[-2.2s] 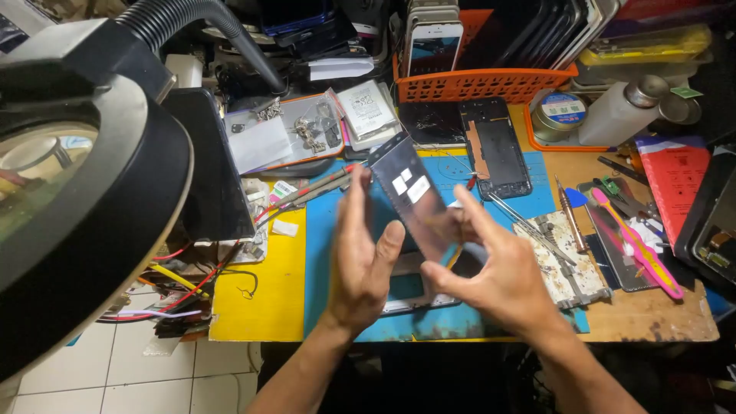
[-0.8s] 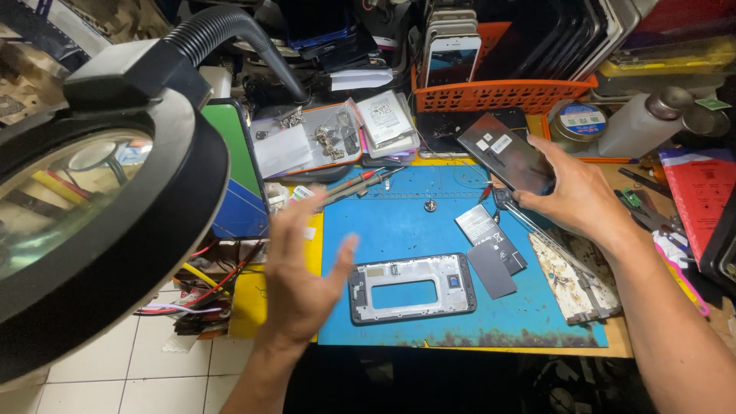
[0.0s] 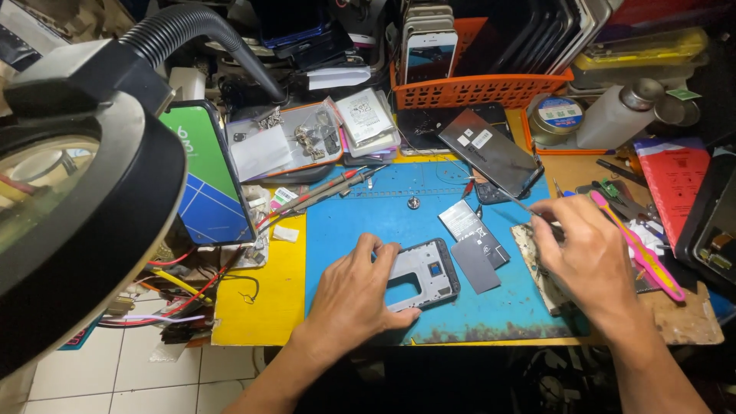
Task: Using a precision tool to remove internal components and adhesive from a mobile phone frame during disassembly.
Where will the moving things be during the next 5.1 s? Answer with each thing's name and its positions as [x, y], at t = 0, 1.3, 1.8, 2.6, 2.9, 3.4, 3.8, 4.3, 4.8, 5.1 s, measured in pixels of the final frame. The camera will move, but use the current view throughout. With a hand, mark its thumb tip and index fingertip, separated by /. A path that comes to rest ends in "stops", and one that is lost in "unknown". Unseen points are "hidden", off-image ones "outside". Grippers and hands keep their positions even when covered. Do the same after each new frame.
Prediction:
silver and black phone frame: [403, 282] [418, 268] [418, 277] [412, 279] [416, 273] [423, 268] [424, 258] stops
thin metal precision blade tool: [545, 223] [486, 251] [455, 226] [454, 228] [455, 237] [470, 235] [464, 255] [459, 274] [467, 295] [472, 307]
left hand: [416, 314]/[395, 252] [385, 199]/[441, 196] [387, 204]/[447, 211] [388, 200]/[446, 214] [381, 191]/[448, 201] [382, 186]/[455, 193] [383, 181]/[454, 189] [404, 186]/[447, 189] [408, 188]/[451, 193] [411, 186]/[456, 194]
right hand: [538, 222]/[537, 210] [457, 245]/[452, 233] [435, 222]/[436, 215] [425, 223]/[420, 226] [423, 233]/[417, 236] [431, 227]/[427, 233] [421, 251]/[415, 261] [425, 276]/[409, 281] [414, 309]/[398, 312] [411, 322]/[401, 319]

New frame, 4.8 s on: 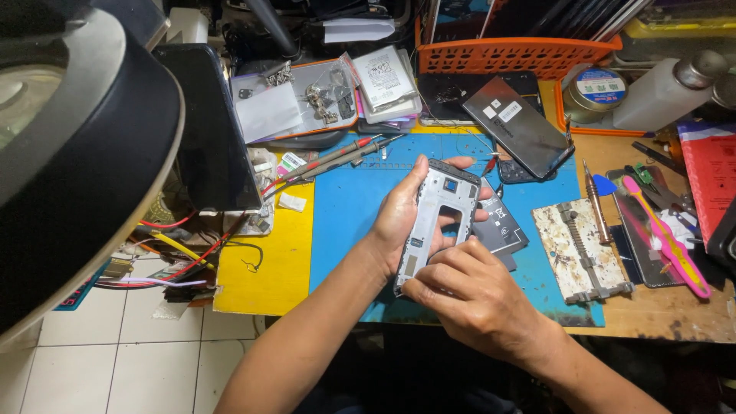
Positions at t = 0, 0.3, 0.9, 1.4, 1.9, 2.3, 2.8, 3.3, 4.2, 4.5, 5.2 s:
silver and black phone frame: [437, 232] [440, 233] [409, 202] [396, 275] [415, 277] [422, 280] [423, 267] [423, 266] [426, 271] [427, 278] [411, 276]
thin metal precision blade tool: [482, 273] [486, 285] [492, 308] [530, 236] [509, 262] [487, 259] [483, 262] [474, 260] [473, 237] [487, 229] [486, 230]
left hand: [424, 155]/[471, 164] [428, 153]/[477, 165] [323, 165]/[368, 106] [424, 188]/[485, 235] [402, 199]/[451, 208] [391, 209]/[446, 205] [376, 209]/[426, 191] [376, 213]/[424, 192] [388, 218]/[432, 194] [390, 211]/[439, 200] [410, 199]/[455, 219]
right hand: [425, 283]/[406, 285] [421, 296]/[410, 292] [463, 272]/[462, 257] [475, 246]/[462, 237] [487, 253]/[474, 243] [464, 250]/[468, 247] [465, 255]/[459, 246] [455, 252]/[448, 243] [446, 210]/[445, 208] [457, 209]/[454, 207] [461, 219]/[454, 214]

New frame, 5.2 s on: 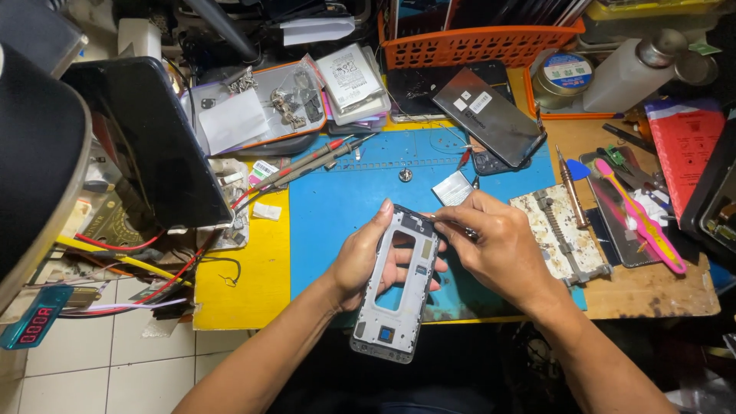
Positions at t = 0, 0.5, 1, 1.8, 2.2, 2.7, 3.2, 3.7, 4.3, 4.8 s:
silver and black phone frame: [398, 283] [396, 288] [396, 290] [394, 290] [394, 289] [396, 286] [401, 277] [402, 272] [407, 262] [402, 282]
thin metal precision blade tool: [469, 231] [461, 230] [456, 229] [451, 228] [461, 232] [464, 227] [461, 230] [455, 237] [442, 264] [484, 218]
left hand: [390, 205]/[438, 221] [401, 208]/[440, 227] [399, 208]/[438, 225] [389, 200]/[444, 227] [385, 197]/[447, 225] [380, 191]/[444, 243] [381, 191]/[433, 236] [386, 190]/[452, 222] [389, 178]/[458, 208] [394, 167]/[465, 225]
right hand: [444, 221]/[437, 217] [433, 220]/[427, 214] [428, 219]/[422, 214] [421, 214]/[414, 217] [416, 212]/[409, 226] [417, 206]/[411, 225] [409, 215]/[409, 231] [406, 224]/[403, 240] [386, 261]/[388, 271] [450, 221]/[450, 219]

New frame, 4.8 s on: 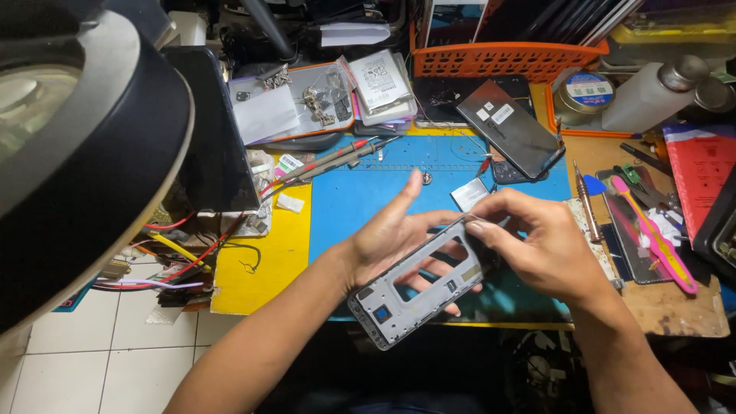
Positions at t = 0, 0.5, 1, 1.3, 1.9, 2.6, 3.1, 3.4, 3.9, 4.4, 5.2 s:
silver and black phone frame: [420, 282] [408, 256] [407, 253] [407, 254] [407, 255] [403, 255] [402, 253] [403, 255] [404, 254] [408, 256] [409, 259]
thin metal precision blade tool: [504, 224] [521, 260] [506, 267] [508, 267] [502, 270] [476, 248] [456, 237] [446, 228] [442, 226] [413, 214] [442, 224]
left hand: [420, 169]/[484, 231] [376, 218]/[400, 217] [385, 220]/[398, 221] [387, 219]/[400, 220] [386, 219]/[399, 220] [387, 221]/[399, 219] [388, 221]/[400, 220] [389, 223]/[401, 222] [393, 223]/[406, 226] [388, 225]/[398, 230] [384, 222]/[400, 221]
right hand: [470, 226]/[470, 224] [488, 250]/[486, 242] [485, 264]/[479, 256] [486, 261]/[482, 254] [484, 265]/[479, 258] [460, 246]/[453, 239] [443, 234]/[437, 235] [429, 226]/[428, 226] [421, 225]/[424, 226] [404, 211]/[405, 213] [384, 211]/[384, 208]

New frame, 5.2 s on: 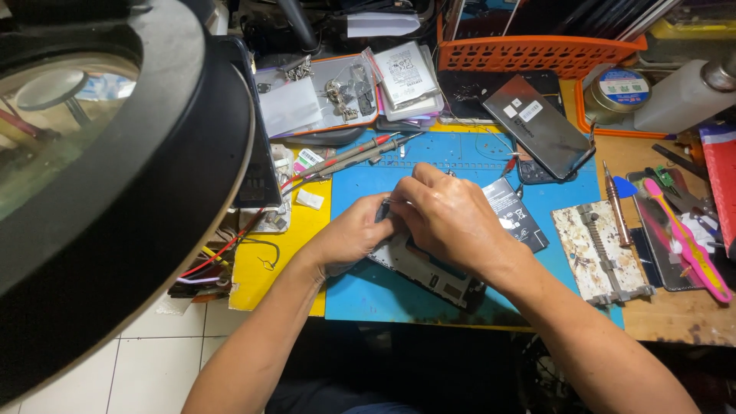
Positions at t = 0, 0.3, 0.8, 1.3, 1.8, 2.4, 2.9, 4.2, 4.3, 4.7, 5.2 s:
silver and black phone frame: [428, 258] [423, 252] [425, 251] [404, 270] [404, 271] [405, 272] [402, 275] [402, 284] stops
thin metal precision blade tool: [464, 222] [475, 226] [478, 238] [497, 240] [478, 230] [501, 239] [480, 263] [501, 278] [497, 269] [493, 266] [470, 233]
left hand: [403, 219]/[419, 218] [412, 222]/[425, 224] [405, 230]/[416, 222] [368, 266]/[373, 243] [370, 266]/[376, 249] [370, 267]/[376, 250] [376, 275]/[382, 255] [370, 292]/[373, 271] stops
right hand: [403, 208]/[403, 204] [454, 222]/[455, 217] [453, 233]/[449, 225] [475, 234]/[474, 231] [459, 225]/[462, 220] [460, 223]/[464, 222] [431, 238]/[440, 251] [479, 271]/[489, 281] [473, 264]/[483, 271] [470, 261]/[476, 262] [450, 229]/[453, 230]

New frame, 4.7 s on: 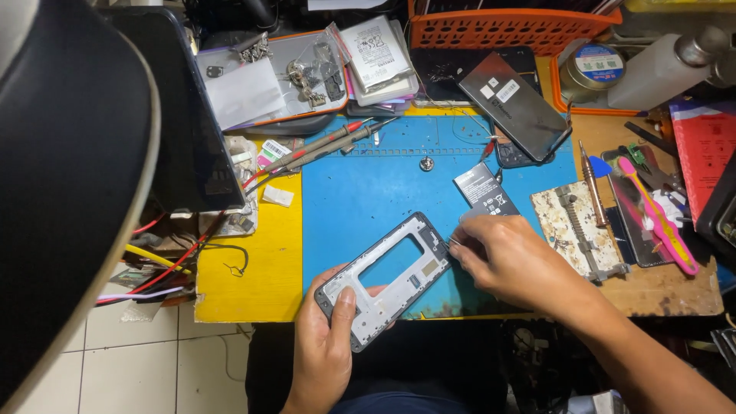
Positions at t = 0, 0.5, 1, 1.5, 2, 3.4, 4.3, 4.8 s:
silver and black phone frame: [384, 281] [384, 280] [386, 277] [420, 287] [423, 265] [407, 260] stops
thin metal precision blade tool: [476, 254] [452, 221] [468, 205] [503, 199] [496, 186] [417, 226] [436, 214] [437, 211]
left hand: [351, 293]/[353, 270] [353, 292]/[353, 269] [349, 296]/[351, 269] [312, 275]/[372, 237] [382, 177]/[438, 173] [396, 220]/[414, 176] [396, 208]/[405, 178] [398, 207]/[405, 181]
right hand: [453, 251]/[458, 250] [432, 218]/[434, 218] [438, 202]/[446, 200] [465, 214]/[455, 212] [483, 194]/[479, 167] [402, 228]/[403, 216] [423, 207]/[416, 184] [421, 206]/[416, 185]

